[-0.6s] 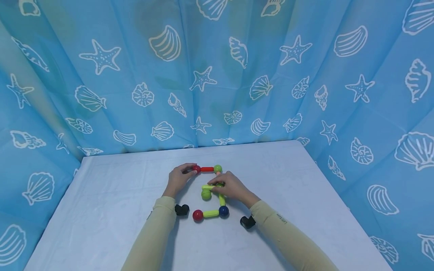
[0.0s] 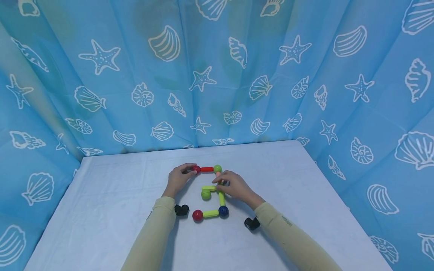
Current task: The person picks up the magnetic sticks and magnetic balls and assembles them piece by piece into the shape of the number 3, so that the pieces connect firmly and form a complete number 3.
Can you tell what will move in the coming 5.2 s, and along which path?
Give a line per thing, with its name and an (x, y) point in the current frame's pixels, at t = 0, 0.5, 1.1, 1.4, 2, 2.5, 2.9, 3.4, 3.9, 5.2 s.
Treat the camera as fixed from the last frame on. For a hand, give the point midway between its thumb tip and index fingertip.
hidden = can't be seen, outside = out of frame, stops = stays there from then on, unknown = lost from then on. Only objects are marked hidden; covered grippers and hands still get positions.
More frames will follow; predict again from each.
green magnetic ball: (206, 195) (206, 195) (206, 195) (206, 195) (206, 195) (206, 195) (206, 195) (206, 194) (206, 195) (196, 192)
left hand: (200, 167) (200, 167) (200, 167) (199, 168) (195, 178) (199, 186) (204, 189) (209, 189) (210, 190) (201, 189)

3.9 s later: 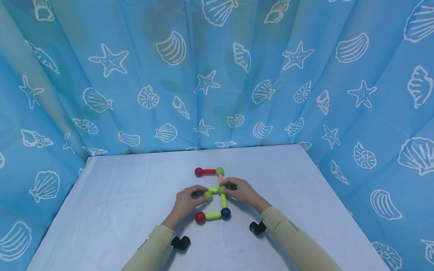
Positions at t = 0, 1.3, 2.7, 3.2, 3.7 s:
green magnetic ball: (208, 196) (199, 194) (200, 192) (198, 192) (196, 193)
left hand: (212, 192) (203, 191) (203, 187) (202, 189) (200, 190)

